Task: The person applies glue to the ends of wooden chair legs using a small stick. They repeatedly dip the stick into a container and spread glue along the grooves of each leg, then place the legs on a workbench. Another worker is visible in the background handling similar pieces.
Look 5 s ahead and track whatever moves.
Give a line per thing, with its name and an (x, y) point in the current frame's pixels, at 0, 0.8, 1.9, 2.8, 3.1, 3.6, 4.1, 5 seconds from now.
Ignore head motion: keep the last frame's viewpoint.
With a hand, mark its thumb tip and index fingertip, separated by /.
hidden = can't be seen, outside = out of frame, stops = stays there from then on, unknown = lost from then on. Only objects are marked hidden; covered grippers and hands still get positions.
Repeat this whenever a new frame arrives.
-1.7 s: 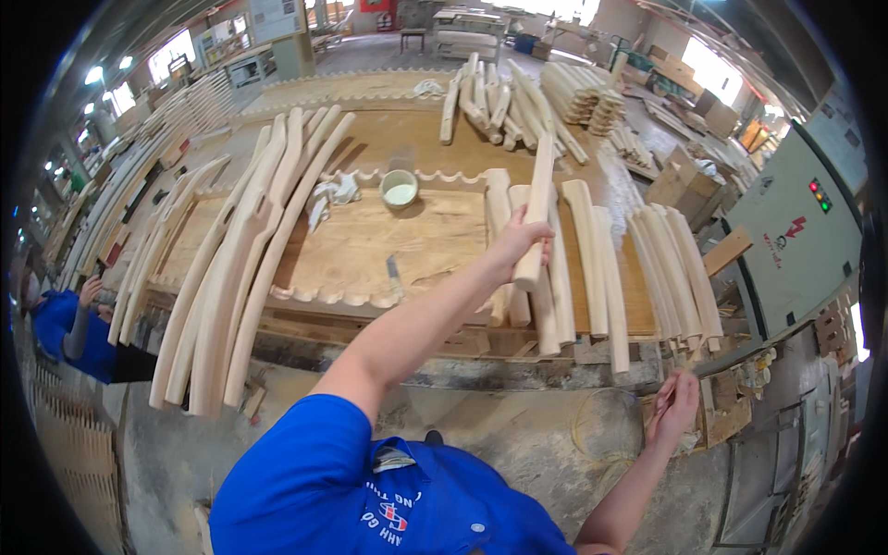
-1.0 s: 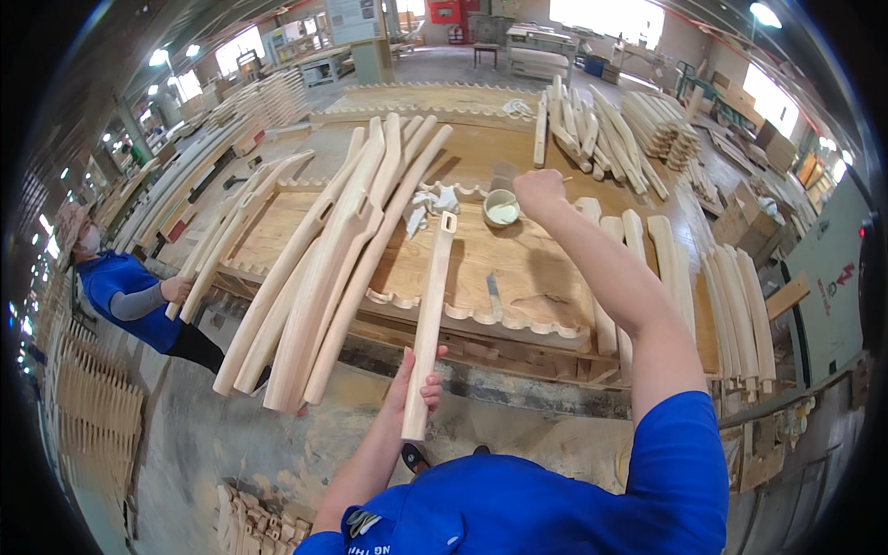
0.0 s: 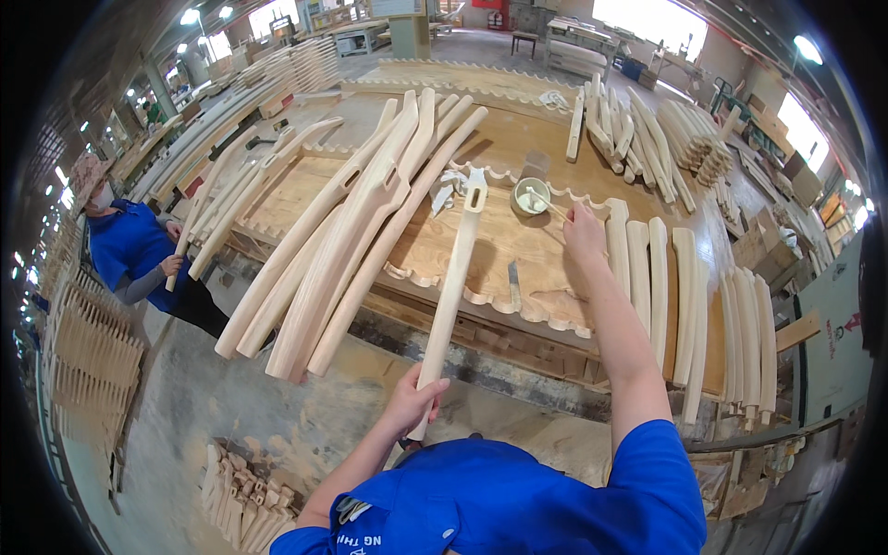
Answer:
short wooden chair leg with end slot: (450, 298) (453, 311) (463, 323) (466, 321) (468, 320) (470, 320) (474, 324) (466, 327)
thin wooden glue stick: (554, 208) (562, 210) (535, 225) (537, 223) (538, 222) (513, 210) (515, 210) (530, 213)
left hand: (445, 380)/(442, 372) (434, 383)/(436, 381) (447, 393)/(450, 394) (448, 393)/(451, 393) (451, 393)/(453, 391) (457, 396)/(442, 360) stops
right hand: (567, 217)/(572, 216) (567, 215)/(569, 218) (547, 230)/(557, 236) (553, 240)/(562, 245) (550, 227)/(561, 233) (529, 205)/(536, 205) (528, 205)/(532, 204) (552, 218)/(558, 217)

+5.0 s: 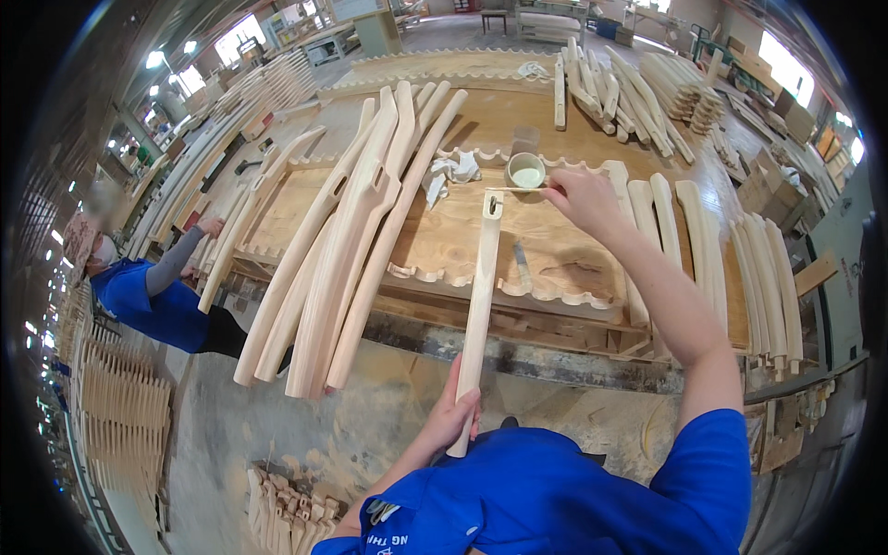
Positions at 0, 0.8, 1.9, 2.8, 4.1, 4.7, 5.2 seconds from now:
short wooden chair leg with end slot: (479, 316) (479, 312) (472, 315) (477, 313) (426, 263) (245, 210) (267, 196)
thin wooden glue stick: (524, 190) (513, 189) (525, 201) (525, 199) (566, 212) (576, 280) (594, 329)
left hand: (477, 392)/(459, 355) (477, 392)/(452, 353) (470, 392)/(453, 357) (475, 390)/(458, 356) (427, 377)/(408, 326) (239, 242)/(233, 241) (262, 222)/(254, 222)
right hand: (547, 191)/(554, 189) (519, 181)/(523, 181) (545, 207)/(553, 212) (542, 205)/(552, 208) (571, 208)/(560, 217) (590, 265)/(574, 268) (595, 342)/(578, 341)

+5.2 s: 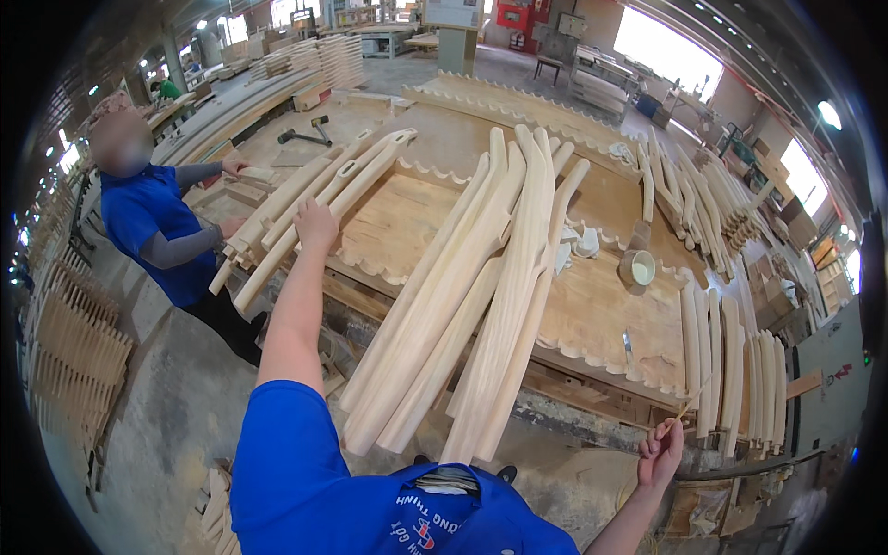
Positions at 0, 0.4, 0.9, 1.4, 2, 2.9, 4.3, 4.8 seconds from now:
thin wooden glue stick: (683, 413) (678, 399) (668, 279) (645, 273) (650, 277) (652, 282) (638, 278) (627, 290)
long curved wooden chair leg with middle slot: (520, 264) (520, 264) (535, 273) (571, 290) (594, 334) stops
left hand: (337, 216)/(324, 211) (396, 262)/(390, 236) (481, 389)/(480, 314) (510, 416)/(488, 340) (567, 435)/(552, 383) (576, 438)/(553, 404) (567, 436)/(555, 409) (574, 435)/(560, 407)
right hand: (681, 423)/(670, 421) (684, 393)/(675, 392) (677, 283)/(677, 283) (655, 279)/(655, 276) (659, 287)/(659, 288) (659, 286)/(659, 288) (653, 290)/(649, 289) (640, 299)/(641, 298)

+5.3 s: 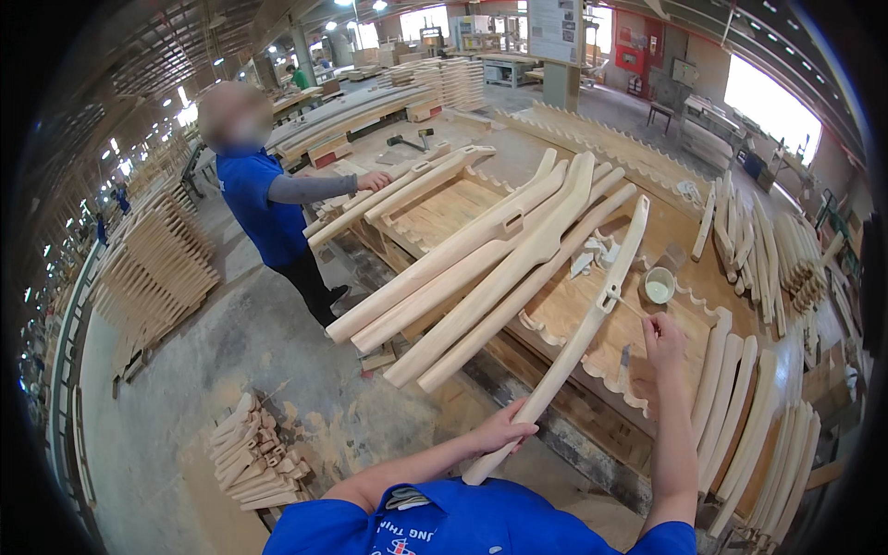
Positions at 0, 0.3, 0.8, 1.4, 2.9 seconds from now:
thin wooden glue stick: (633, 309) (634, 308) (625, 305) (631, 300) (608, 288)
right hand: (646, 318)/(650, 323) (647, 318)/(652, 322) (641, 314)/(647, 320) (643, 310)/(647, 317) (625, 280)/(629, 282)

